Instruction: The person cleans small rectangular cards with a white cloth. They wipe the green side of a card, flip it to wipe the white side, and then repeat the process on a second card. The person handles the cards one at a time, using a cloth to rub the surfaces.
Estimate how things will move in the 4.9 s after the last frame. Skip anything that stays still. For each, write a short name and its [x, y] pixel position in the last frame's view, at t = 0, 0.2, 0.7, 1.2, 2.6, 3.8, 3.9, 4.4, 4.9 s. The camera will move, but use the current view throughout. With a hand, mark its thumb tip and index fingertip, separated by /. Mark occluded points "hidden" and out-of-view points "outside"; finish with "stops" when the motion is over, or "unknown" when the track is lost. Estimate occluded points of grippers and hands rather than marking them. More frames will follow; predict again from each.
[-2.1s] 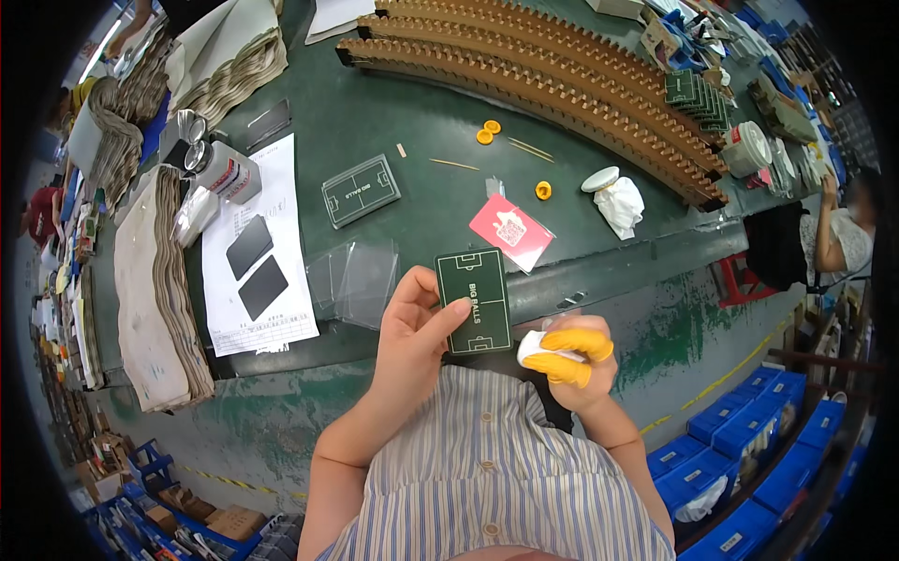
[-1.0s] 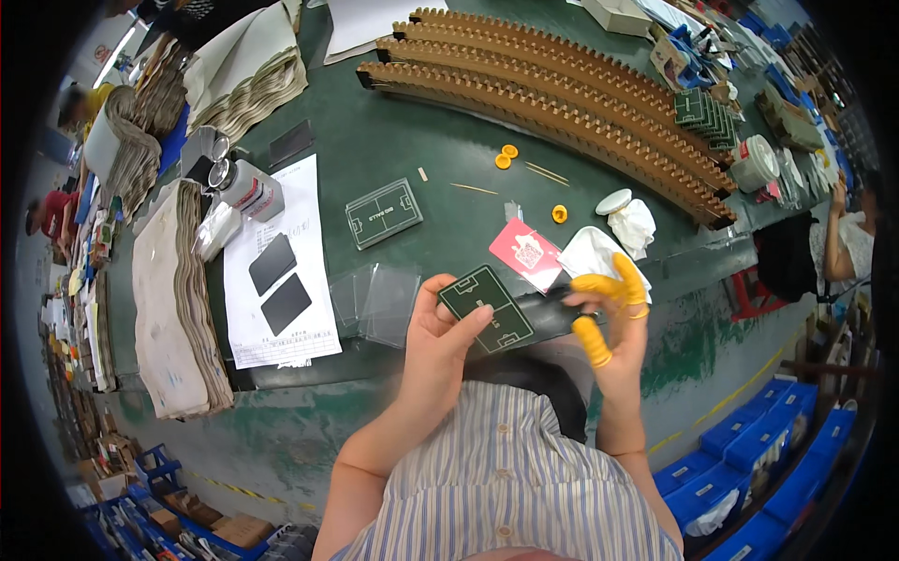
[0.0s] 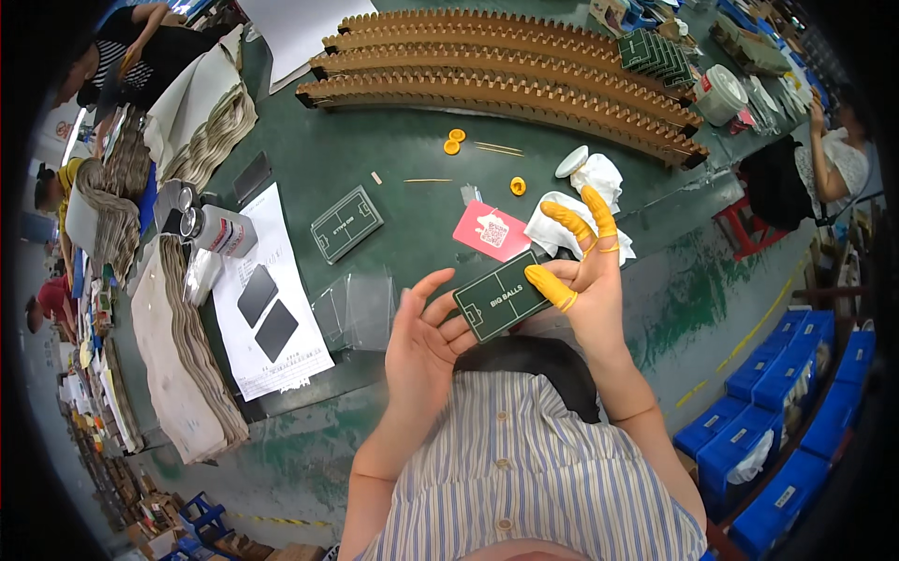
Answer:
green soccer-field card: [503, 296] [498, 299] [517, 321] [511, 323] hidden hidden hidden hidden hidden
green soccer-field card: [346, 222] [346, 222] [346, 222] [346, 222] [346, 222] [331, 207] [333, 208] [410, 289] [443, 306]
clear plastic card sleeve: hidden hidden hidden hidden hidden [331, 207] [333, 208] [402, 293] [422, 318]
left hand: [413, 294]/[450, 273] [477, 318]/[454, 277] [490, 323]/[468, 277] [483, 330]/[458, 279] [332, 273]/[318, 253] [339, 219]/[326, 206] [339, 220]/[327, 209] [401, 292]/[395, 278] [409, 336]/[400, 295]
right hand: [536, 274]/[589, 193] [532, 280]/[587, 197] [532, 304]/[543, 217] [522, 309]/[531, 217] [622, 31]/[630, 10] [531, 199]/[551, 132] [514, 212]/[530, 145] [446, 282]/[472, 188] [466, 300]/[492, 215]

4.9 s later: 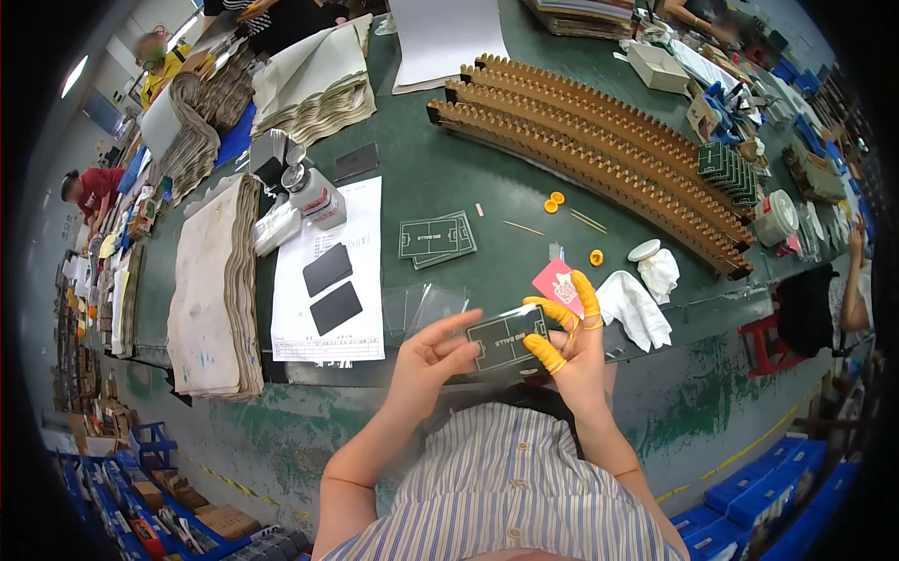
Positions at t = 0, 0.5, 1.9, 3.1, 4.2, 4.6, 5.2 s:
green soccer-field card: [507, 338] [544, 321] [504, 351] [522, 362] [510, 358] [501, 357] [502, 359]
clear plastic card sleeve: [489, 342] [437, 319] stops
left hand: [472, 354]/[473, 316] [404, 313]/[401, 285] [489, 349]/[487, 346] [500, 367]/[505, 358] [488, 364]/[484, 360] [488, 363]/[479, 359] [502, 371]/[495, 365]
right hand: [533, 338]/[575, 275] [577, 326]/[626, 283] [585, 306]/[584, 287] [628, 355]/[603, 320] [579, 306]/[584, 284] [588, 308]/[601, 281] [562, 376]/[565, 360]

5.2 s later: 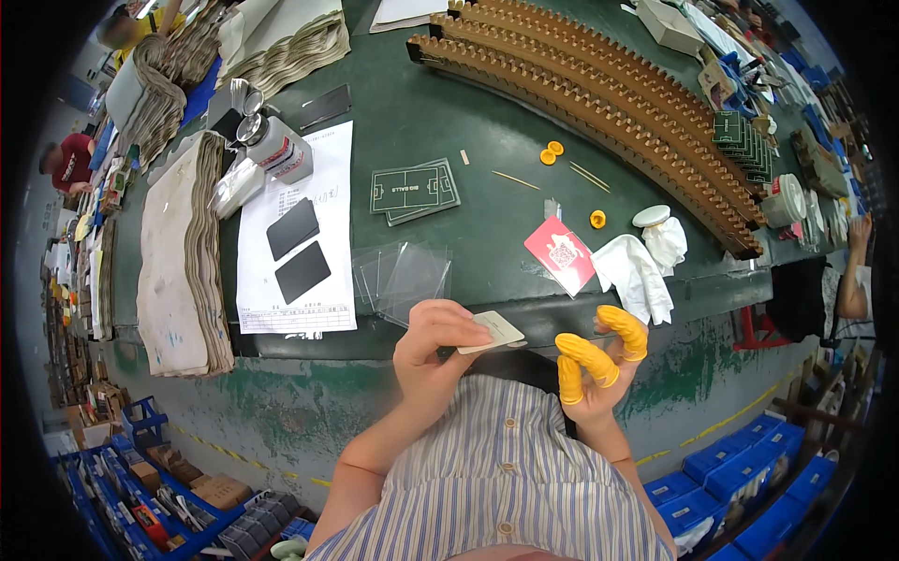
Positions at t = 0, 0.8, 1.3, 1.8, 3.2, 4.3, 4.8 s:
green soccer-field card: [487, 332] [502, 341] [500, 338] [499, 338] [513, 339] [523, 333] [507, 352]
left hand: [487, 345]/[480, 341] [494, 354]/[497, 348] [488, 352]/[494, 348] [494, 352]/[495, 349] [502, 344]/[497, 329] [501, 334]/[494, 330] [501, 362]/[486, 361]
right hand: [555, 355]/[560, 338] [519, 381]/[532, 369] [518, 373]/[525, 358] [520, 372]/[522, 361] [513, 364]/[539, 331] [554, 344]/[629, 282] [567, 364]/[583, 345]

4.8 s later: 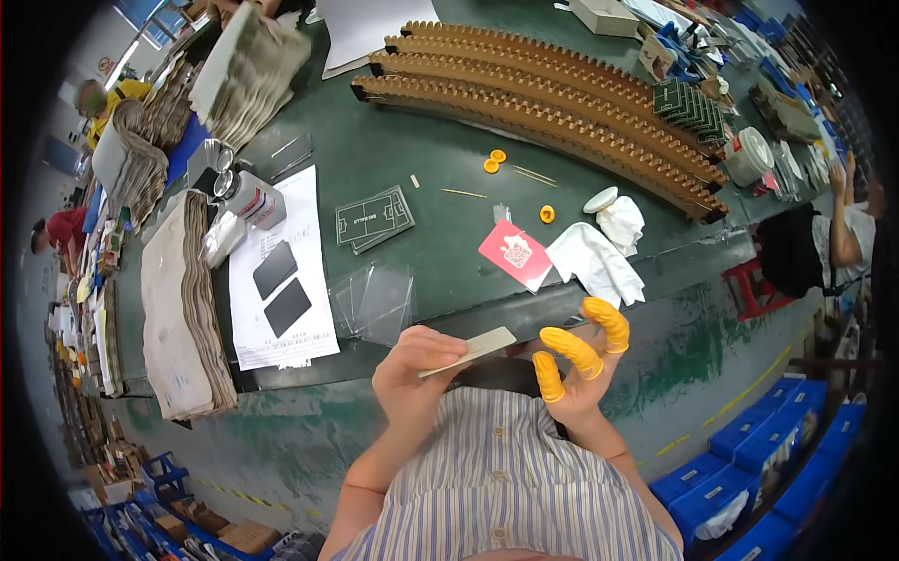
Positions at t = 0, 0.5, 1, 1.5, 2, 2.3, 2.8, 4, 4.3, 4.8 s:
left hand: [466, 362]/[449, 362] [466, 365]/[447, 362] [463, 363]/[446, 360] [461, 360]/[448, 362] [458, 360]/[442, 364] [451, 357]/[432, 364] [451, 356]/[430, 363] [450, 366]/[436, 369] [452, 366]/[440, 368] [454, 365]/[447, 363]
right hand: [532, 356]/[542, 334] [518, 356]/[515, 342] [518, 356]/[516, 341] [517, 350]/[508, 337] [523, 353]/[517, 339] [519, 362]/[518, 341] [511, 369]/[499, 358] [511, 354]/[491, 349] [508, 356]/[488, 349] [490, 365]/[502, 331]

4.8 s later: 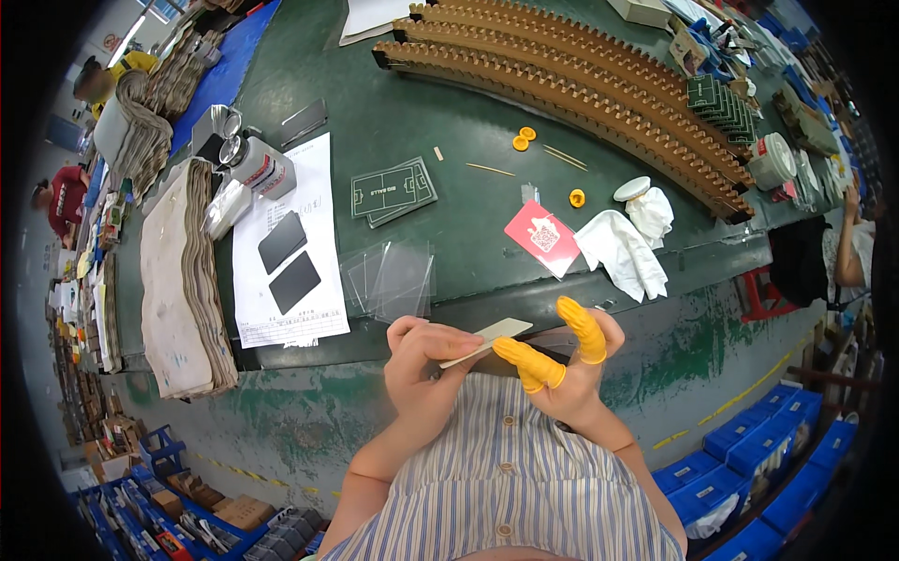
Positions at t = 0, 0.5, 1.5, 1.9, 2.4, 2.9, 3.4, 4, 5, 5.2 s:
left hand: [476, 352]/[470, 351] [473, 351]/[466, 356] [469, 347]/[437, 327] [479, 350]/[447, 330] [482, 353]/[454, 335] [474, 354]/[452, 335] [478, 357]/[460, 336] [477, 357]/[454, 336] [483, 367]/[468, 344] [481, 363]/[466, 340]
right hand: [513, 354]/[531, 320] [513, 357]/[532, 325] [553, 257]/[563, 231] [537, 358]/[538, 331] [520, 360]/[518, 342] [506, 372]/[497, 356] [492, 378]/[482, 362] [486, 381]/[477, 363] [480, 389]/[488, 359] [485, 392]/[495, 354]

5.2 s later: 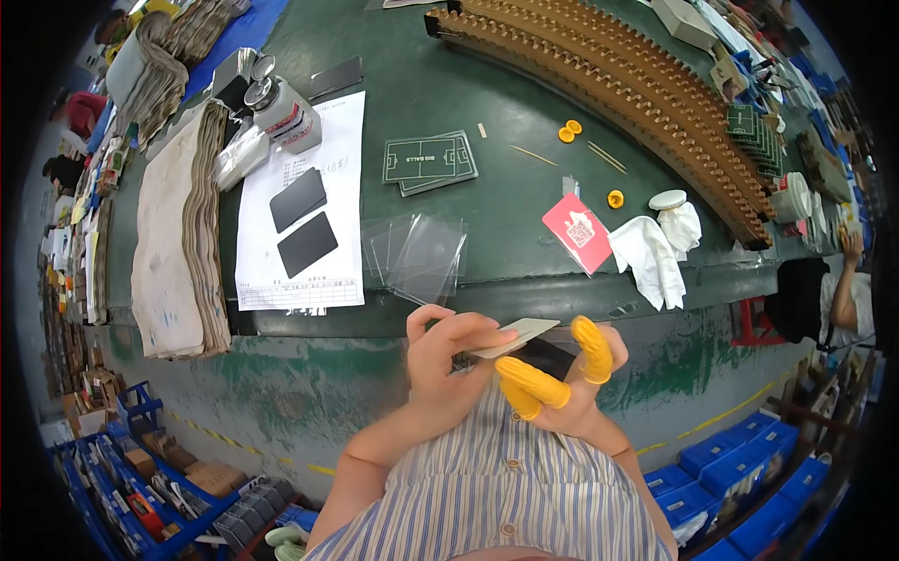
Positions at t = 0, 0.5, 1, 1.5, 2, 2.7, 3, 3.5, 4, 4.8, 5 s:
left hand: [503, 352]/[495, 326] [499, 348]/[490, 324] [504, 349]/[485, 326] [500, 349]/[478, 326] [501, 348]/[479, 326] [501, 347]/[473, 323] [502, 345]/[475, 321] [501, 345]/[473, 318] [501, 340]/[467, 317] stops
right hand: [505, 382]/[527, 344] [510, 372]/[511, 351] [516, 370]/[508, 359] [517, 371]/[518, 349] [534, 360]/[535, 340] [526, 365]/[523, 348] [521, 365]/[516, 352] [539, 355]/[541, 338] [562, 349]/[567, 332] [554, 349]/[549, 335] [545, 348]/[543, 335]

